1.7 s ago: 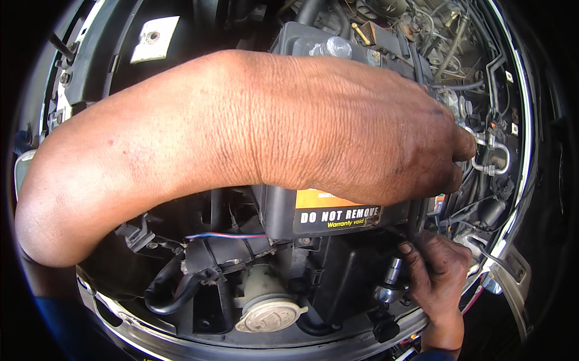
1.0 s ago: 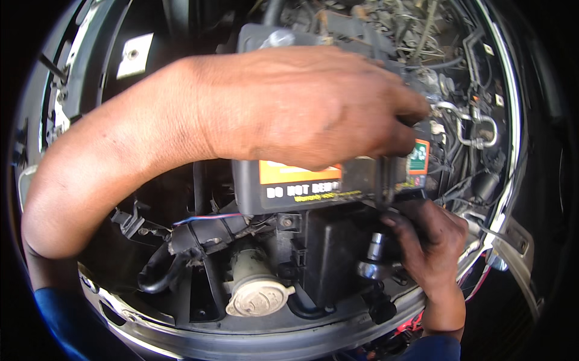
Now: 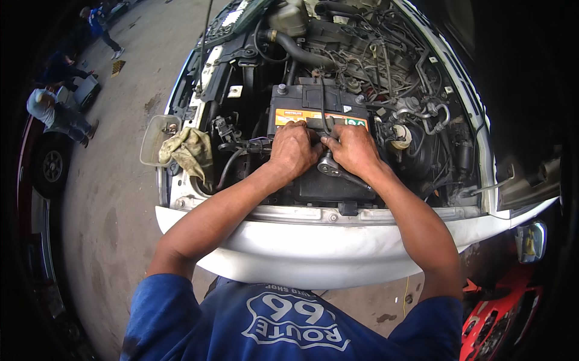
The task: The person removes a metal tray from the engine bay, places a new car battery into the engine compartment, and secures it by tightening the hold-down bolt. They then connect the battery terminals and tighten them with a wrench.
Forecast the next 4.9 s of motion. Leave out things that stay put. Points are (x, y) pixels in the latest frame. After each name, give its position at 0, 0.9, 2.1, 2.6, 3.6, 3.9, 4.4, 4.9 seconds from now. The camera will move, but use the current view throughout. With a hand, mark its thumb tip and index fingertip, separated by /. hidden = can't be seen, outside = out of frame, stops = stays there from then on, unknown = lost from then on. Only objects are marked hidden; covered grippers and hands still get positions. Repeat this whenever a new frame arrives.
small metal washer: hidden hidden hidden hidden hidden hidden (336, 132) (327, 141)
right hand: (325, 140)/(337, 142) (338, 133)/(335, 128) (327, 133)/(327, 129) (330, 133)/(332, 125) (330, 137)/(332, 130) (330, 137)/(331, 132) (337, 134)/(332, 135) (327, 139)/(332, 136)

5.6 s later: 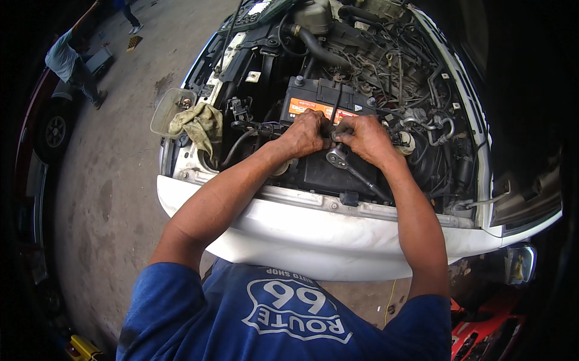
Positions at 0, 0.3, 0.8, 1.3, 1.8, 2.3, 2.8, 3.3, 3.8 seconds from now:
right hand: (341, 138)/(340, 130) (342, 137)/(341, 130) (340, 136)/(341, 136) (347, 135)/(341, 127) (342, 138)/(340, 126) (343, 140)/(343, 129) (340, 139)/(343, 128) (337, 140)/(344, 129) (355, 141)/(347, 130)

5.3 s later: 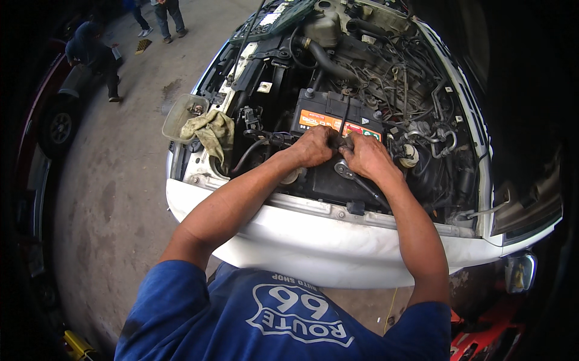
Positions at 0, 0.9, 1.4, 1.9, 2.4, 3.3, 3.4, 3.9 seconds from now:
left hand: (334, 152)/(334, 144) (347, 154)/(345, 145) (349, 158)/(351, 152) (344, 150)/(348, 139) (341, 145)/(339, 132) (184, 124)/(185, 121) (186, 129)/(185, 125) (188, 133)/(185, 132)
right hand: (344, 150)/(353, 143) (352, 140)/(359, 150) (359, 151)/(356, 142) (355, 153)/(350, 139) (348, 151)/(349, 143) (359, 163)/(353, 152) stops

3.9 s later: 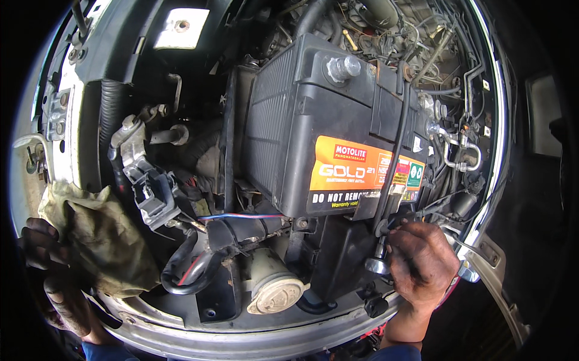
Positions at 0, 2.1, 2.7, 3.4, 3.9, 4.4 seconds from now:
black battery hold-down bracket: (399, 146) (386, 133) (387, 126) (392, 133) (400, 147) (400, 147)
left hand: (57, 271)/(49, 232) (354, 212)/(363, 180) (357, 206)/(362, 179) (358, 206)/(370, 193) unknown
right hand: (397, 249)/(396, 236) (387, 213)/(398, 202) (394, 221)/(396, 208) (378, 215)/(388, 204) (383, 230)/(395, 220) (389, 236)/(397, 228)

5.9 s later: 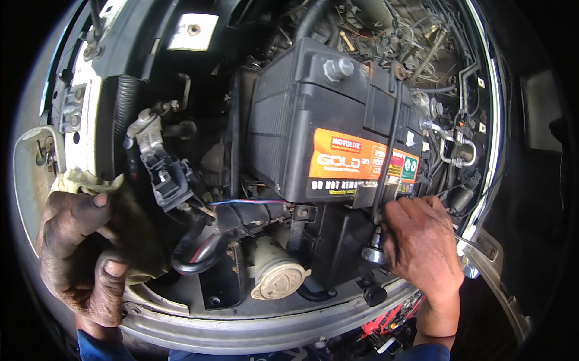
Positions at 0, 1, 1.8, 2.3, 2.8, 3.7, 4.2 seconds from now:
left hand: (125, 266)/(95, 201) (131, 242)/(113, 191) (128, 242)/(115, 199) (130, 242)/(117, 199) (130, 242)/(119, 204) (134, 244)/(125, 201) (134, 244)/(127, 204)

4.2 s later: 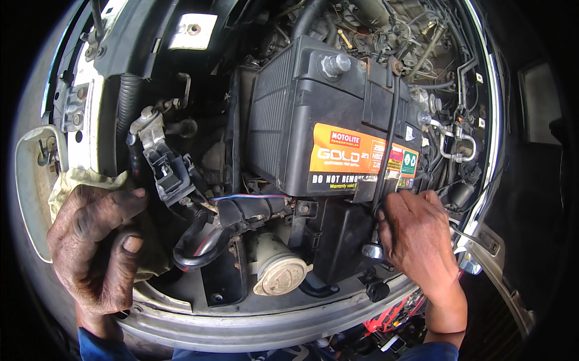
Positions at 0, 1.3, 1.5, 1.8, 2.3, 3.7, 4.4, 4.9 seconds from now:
chrome ratchet wrench: (374, 252) (374, 252) (374, 252) (374, 252) (374, 252) (384, 249) outside (120, 356)
chrome socket: (375, 236) (375, 236) (375, 236) (375, 236) (375, 236) (375, 236) outside (115, 338)
left hand: (136, 240)/(129, 201) (142, 244)/(138, 203) (143, 243)/(137, 203) (145, 242)/(140, 202) (146, 239)/(141, 202) (127, 238)/(116, 211) outside (112, 358)/(111, 350)
right hand: (386, 222)/(395, 216) (385, 219)/(401, 209) (380, 221)/(399, 216) (384, 221)/(390, 216) (382, 219)/(393, 216) (377, 256)/(388, 236) outside (125, 359)/(125, 345)

